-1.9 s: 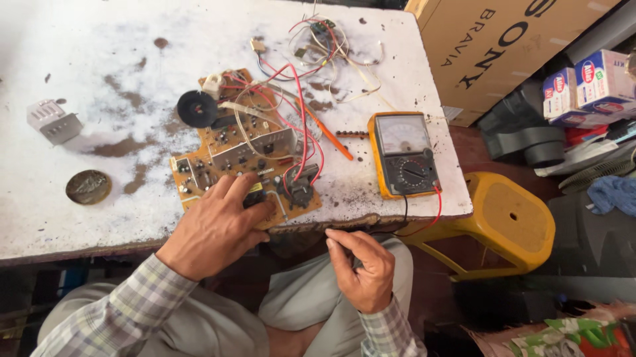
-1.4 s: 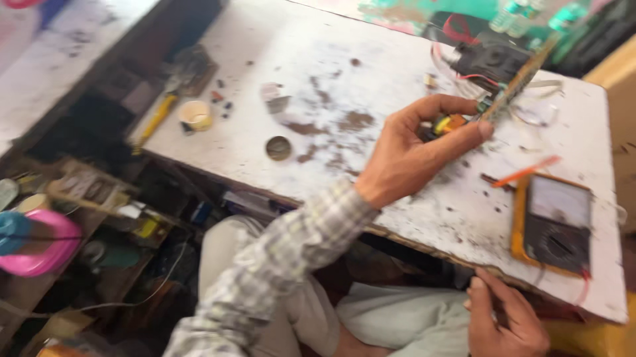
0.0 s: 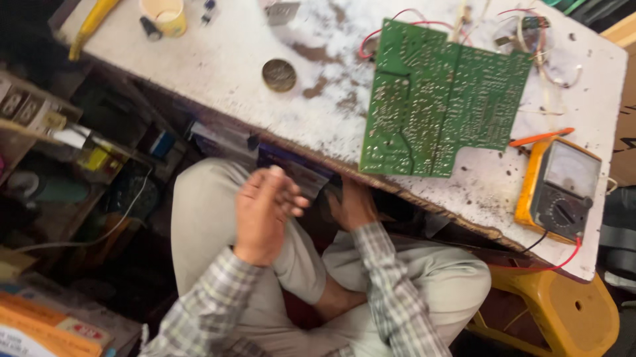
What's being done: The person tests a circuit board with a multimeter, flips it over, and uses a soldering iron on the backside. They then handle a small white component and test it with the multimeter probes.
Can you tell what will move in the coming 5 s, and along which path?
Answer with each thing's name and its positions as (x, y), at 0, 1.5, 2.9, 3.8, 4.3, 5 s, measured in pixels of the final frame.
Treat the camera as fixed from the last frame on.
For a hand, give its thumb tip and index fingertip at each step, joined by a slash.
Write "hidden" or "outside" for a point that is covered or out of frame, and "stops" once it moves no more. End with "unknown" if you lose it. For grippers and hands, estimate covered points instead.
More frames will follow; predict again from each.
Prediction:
wooden tool drawer: hidden (317, 177) (305, 183) (307, 188) (309, 184) (304, 180)
left hand: (277, 169)/(284, 174) (286, 177)/(309, 184) (271, 206)/(284, 207) (277, 206)/(295, 205) (277, 202)/(304, 196) (286, 164)/(323, 161)
right hand: (319, 184)/(335, 148) (348, 186)/(349, 177) (311, 180)/(341, 147) (348, 188)/(350, 174) (308, 199)/(304, 194) (344, 203)/(347, 192)

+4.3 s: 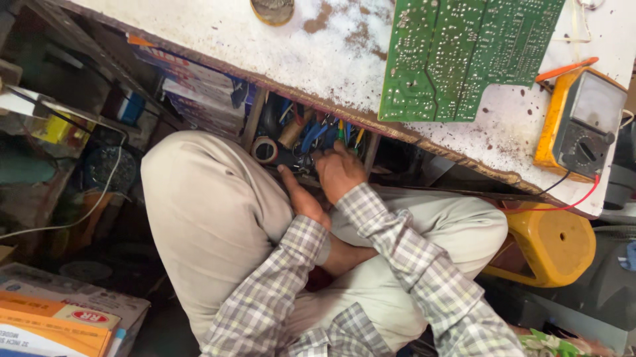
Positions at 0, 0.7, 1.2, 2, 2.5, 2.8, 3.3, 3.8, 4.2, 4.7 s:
small thin screwdriver: hidden (344, 151) (367, 162) (390, 135) (365, 113) (361, 109) (364, 109) (430, 107) (478, 131) (449, 90)
round metal flux tin: (271, 9) (271, 9) (271, 9) (322, 83) (328, 94) (330, 97) (330, 95) (322, 66) stops
left hand: (275, 161)/(302, 152) (283, 117)/(323, 111) (299, 93)/(298, 87) (336, 99)/(306, 68) (342, 111)/(316, 83) (340, 114)/(315, 85) (340, 114)/(316, 84) (331, 78)/(280, 13) (119, 98)/(119, 110) (158, 166)/(157, 172)
right hand: (312, 155)/(306, 150) (352, 156)/(355, 143) (379, 173)/(374, 157) (393, 145)/(399, 123) (368, 111)/(371, 101) (365, 104)/(367, 97) (371, 105)/(366, 97) (439, 128)/(433, 114) (487, 143)/(485, 129) (450, 104)/(449, 89)

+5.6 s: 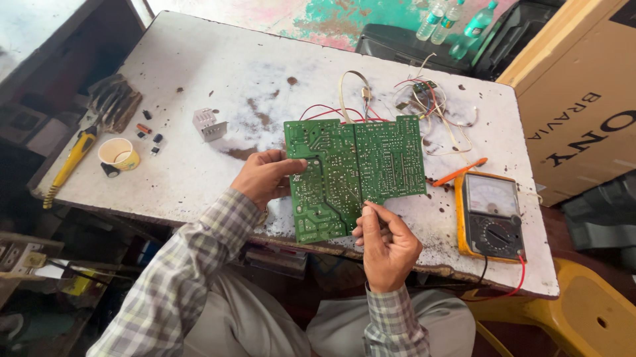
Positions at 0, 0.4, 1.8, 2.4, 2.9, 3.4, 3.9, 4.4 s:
small thin screwdriver: (365, 202) hidden (324, 190) (322, 189) (322, 190) (317, 192) (327, 190) (329, 187)
left hand: (302, 163)/(303, 164) (303, 164)/(306, 163) (290, 164)/(303, 167) (291, 166)/(303, 166) (293, 166)/(305, 166) (293, 166)/(308, 165) (290, 168)/(305, 167) (290, 170)/(305, 167)

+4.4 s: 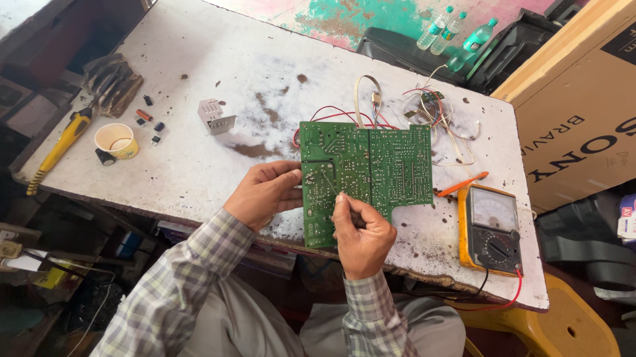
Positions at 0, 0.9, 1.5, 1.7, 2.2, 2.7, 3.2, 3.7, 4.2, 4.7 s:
small thin screwdriver: (338, 192) (266, 205) (254, 159) stops
yellow soldering iron: (75, 126) (76, 127) (31, 179) (100, 256) (434, 287) (467, 320) (462, 329) (466, 334) (553, 285) (574, 282)
yellow analog multimeter: (490, 229) (490, 229) (490, 229) (490, 229) (490, 229) (490, 229) (490, 229) (490, 229) (493, 233) (518, 242)
left hand: (297, 172)/(311, 169) (46, 174)/(28, 166) (21, 225)/(17, 223) (65, 275)/(59, 272) (275, 254)/(274, 239) (279, 223)/(255, 193) (264, 209)/(251, 188) (301, 195)/(308, 184) (292, 197)/(300, 183) (290, 197)/(301, 189)
right hand: (341, 199)/(340, 195) (259, 204)/(268, 184) (180, 235)/(171, 207) (113, 301)/(93, 275) (468, 291)/(439, 279) (491, 331)/(469, 307) (480, 338)/(464, 325) (485, 337)/(468, 338) (507, 277)/(534, 272) (506, 271)/(554, 265)

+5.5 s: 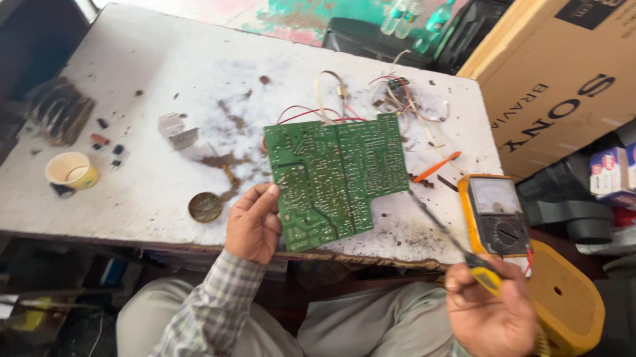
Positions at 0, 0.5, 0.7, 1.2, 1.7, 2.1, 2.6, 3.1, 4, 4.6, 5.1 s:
yellow soldering iron: (484, 276) (372, 239) (360, 235) (356, 231) (360, 229) (360, 229) (377, 246) (370, 233) stops
left hand: (271, 190)/(278, 187) (276, 194)/(284, 183) (277, 195)/(284, 186) (279, 195)/(284, 186) (270, 195)/(281, 182) (259, 191)/(279, 180) (266, 192)/(279, 181) (272, 194)/(281, 189) (274, 194)/(287, 179) (276, 192)/(291, 176) (275, 187)/(293, 175)
right hand: (521, 288)/(492, 265) (383, 238)/(376, 229) (372, 232)/(365, 228) (368, 227)/(361, 230) (372, 223)/(365, 231) (371, 221)/(366, 232) (387, 235)/(384, 249) (384, 223)/(376, 234) stops

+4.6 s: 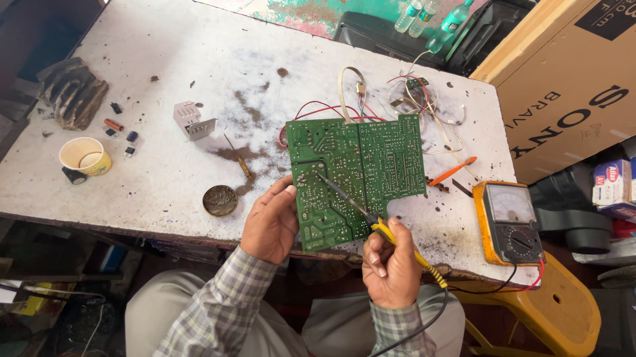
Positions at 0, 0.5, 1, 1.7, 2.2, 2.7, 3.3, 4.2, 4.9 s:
large green and brown circuit board: (354, 178) (353, 179) (352, 179) (351, 179) (352, 179) (351, 179) (341, 179) (333, 173) (335, 174)
yellow soldering iron: (383, 230) (381, 231) (374, 235) (370, 237) (368, 237) (372, 238) (500, 284) (484, 293) (482, 295)
left hand: (291, 189)/(306, 174) (290, 184)/(309, 172) (290, 183)/(310, 171) (288, 183)/(308, 171) (288, 184)/(309, 171) (287, 183)/(308, 172) (283, 187)/(302, 172) stops
right hand: (398, 222)/(390, 232) (398, 223)/(388, 233) (396, 232)/(380, 230) (384, 237)/(377, 231) (383, 237)/(376, 232) (387, 236)/(380, 232) (528, 286)/(510, 277) (491, 291)/(487, 286) (491, 294)/(487, 289)

